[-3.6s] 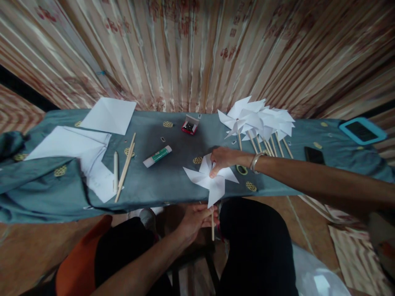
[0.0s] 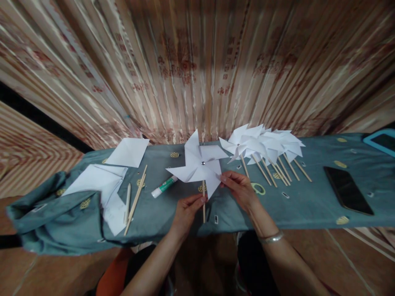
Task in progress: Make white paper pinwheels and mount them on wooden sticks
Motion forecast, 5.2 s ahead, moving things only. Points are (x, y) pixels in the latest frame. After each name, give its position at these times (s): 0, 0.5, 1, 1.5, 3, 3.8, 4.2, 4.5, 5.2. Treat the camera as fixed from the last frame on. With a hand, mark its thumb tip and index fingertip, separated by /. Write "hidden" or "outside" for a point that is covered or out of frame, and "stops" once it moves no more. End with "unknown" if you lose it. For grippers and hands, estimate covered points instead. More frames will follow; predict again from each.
white paper pinwheel: (203, 164) (201, 163) (206, 164) (204, 164) (204, 166) (200, 164) (201, 165) (203, 166) (216, 174)
wooden stick: (204, 193) (204, 194) (206, 197) (206, 195) (206, 198) (204, 194) (205, 196) (206, 199) (213, 207)
metal thumbtack: (203, 163) (202, 163) (206, 164) (204, 164) (204, 165) (200, 164) (201, 164) (203, 166) (218, 174)
left hand: (208, 197)/(208, 196) (208, 197)/(209, 194) (211, 200)/(211, 198) (211, 202)/(209, 196) (212, 204)/(210, 199) (211, 200)/(210, 196) (211, 201)/(211, 200) (212, 204)/(210, 198) (220, 215)/(218, 209)
right hand: (221, 178)/(222, 179) (209, 187)/(209, 190) (236, 169)/(235, 167) (222, 177)/(223, 181) (227, 174)/(228, 177) (212, 187)/(213, 192) (206, 199)/(205, 206) (236, 173)/(233, 176) (236, 169)/(231, 167)

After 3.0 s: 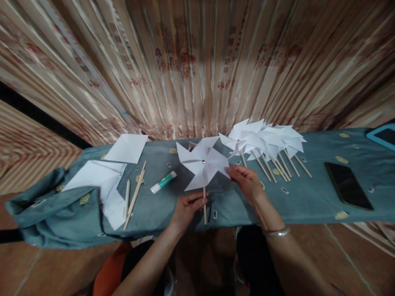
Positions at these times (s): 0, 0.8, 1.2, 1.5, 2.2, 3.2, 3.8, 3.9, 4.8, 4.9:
white paper pinwheel: (203, 162) (198, 160) (200, 160) (201, 162) (215, 170) (223, 175) (220, 176) (220, 176) (206, 182) (204, 183)
wooden stick: (204, 193) (203, 190) (203, 191) (205, 194) (212, 203) (204, 202) hidden hidden hidden hidden
metal thumbtack: (203, 161) (198, 160) (200, 160) (201, 161) (217, 170) (225, 177) (222, 175) (222, 175) (207, 181) (206, 183)
left hand: (210, 200)/(209, 194) (210, 196)/(209, 192) (209, 196)/(210, 196) (211, 199)/(209, 194) (219, 211)/(217, 205) (205, 206)/(208, 206) (203, 201)/(204, 205) (203, 201)/(204, 206) (196, 184)/(199, 179) (202, 187)/(202, 183)
right hand: (226, 170)/(227, 173) (210, 183)/(211, 187) (204, 195)/(203, 201) (234, 169)/(232, 171) (235, 164)/(230, 163) (226, 180)/(225, 174) (223, 177)/(222, 173) (222, 177)/(221, 174) (209, 184)/(209, 180) (207, 185)/(207, 182)

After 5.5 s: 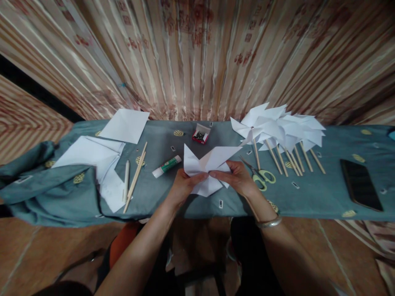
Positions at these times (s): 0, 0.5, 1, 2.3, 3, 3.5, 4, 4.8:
white paper pinwheel: (207, 169) (205, 170) (199, 166) (199, 169) (197, 167) (199, 170) (208, 173) (205, 174)
metal thumbtack: (209, 173) (206, 173) (203, 168) (206, 169) (220, 163) (227, 161) hidden hidden
left hand: (211, 175)/(208, 168) (208, 175)/(206, 168) (204, 171)/(200, 166) (203, 174)/(201, 171) (201, 171)/(197, 166) (203, 175)/(200, 171) (206, 182)/(203, 181) (211, 182)/(207, 175)
right hand: (210, 174)/(210, 170) (207, 173)/(207, 170) (209, 171)/(204, 168) (206, 172)/(208, 171) (220, 165)/(221, 167) (230, 157)/(229, 156) (215, 169)/(220, 175) (210, 176)/(217, 180)

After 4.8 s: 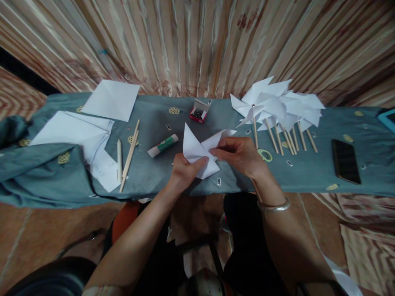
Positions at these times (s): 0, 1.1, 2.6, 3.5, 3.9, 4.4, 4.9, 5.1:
white paper pinwheel: (204, 151) (205, 155) (197, 147) (186, 142) (186, 141) (190, 141) (194, 143) (200, 147)
metal thumbtack: hidden hidden hidden hidden hidden (214, 159) (227, 153) (213, 157)
left hand: (210, 158)/(205, 153) (212, 159)/(207, 153) (200, 149)/(195, 145) (190, 143)/(184, 139) (189, 143)/(184, 139) (193, 144)/(186, 139) (197, 147)/(192, 143) (205, 151)/(200, 147)
right hand: (210, 152)/(216, 157) (209, 153)/(216, 158) (241, 135)/(241, 141) (226, 151)/(222, 154) (218, 161)/(215, 162) (215, 159)/(219, 161) (226, 156)/(225, 157) (215, 159)/(214, 159)

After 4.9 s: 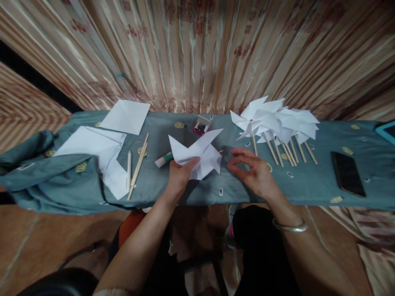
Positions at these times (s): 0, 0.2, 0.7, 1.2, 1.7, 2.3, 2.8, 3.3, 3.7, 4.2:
white paper pinwheel: (197, 155) (203, 159) (204, 161) (204, 162) (203, 163) (202, 163) (202, 161) (204, 165) (202, 163) (201, 161)
metal thumbtack: (228, 164) (215, 167) (210, 167) (212, 168) (212, 168) (210, 166) hidden hidden hidden (206, 165)
left hand: (201, 158)/(196, 154) (208, 162)/(203, 158) (211, 166)/(206, 161) (212, 167)/(207, 163) (211, 168)/(207, 164) (209, 167)/(206, 161) (207, 165)/(203, 159) (207, 168)/(203, 163) (204, 165)/(201, 161) (207, 164)/(203, 158)
right hand: (227, 166)/(226, 168) (217, 169)/(216, 170) (213, 168)/(212, 168) (214, 169)/(213, 170) (213, 169)/(213, 171) (211, 167)/(212, 168) (207, 165)/(216, 146) (209, 168)/(212, 162) (208, 165)/(215, 154) (209, 165)/(210, 162)

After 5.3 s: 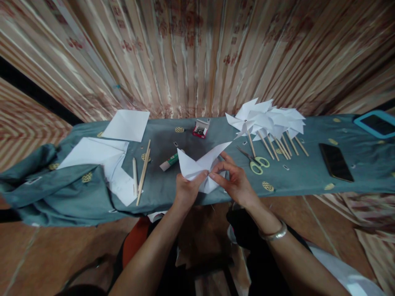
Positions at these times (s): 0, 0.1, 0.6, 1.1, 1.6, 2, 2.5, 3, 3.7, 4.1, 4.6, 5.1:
left hand: (208, 171)/(203, 167) (207, 171)/(202, 167) (204, 172)/(199, 169) (206, 174)/(203, 175) (205, 169)/(204, 166) (206, 165)/(205, 163) (206, 163)/(204, 160) (207, 165)/(205, 162) (208, 167)/(206, 165) stops
right hand: (209, 174)/(212, 175) (209, 174)/(211, 175) (205, 174)/(208, 175) (207, 173)/(210, 175) (207, 170)/(209, 173) (209, 167)/(211, 169) (209, 165)/(213, 161) (211, 164)/(218, 149) (211, 167)/(209, 164) (210, 166)/(209, 167) (209, 164)/(208, 164) (210, 164)/(209, 163)

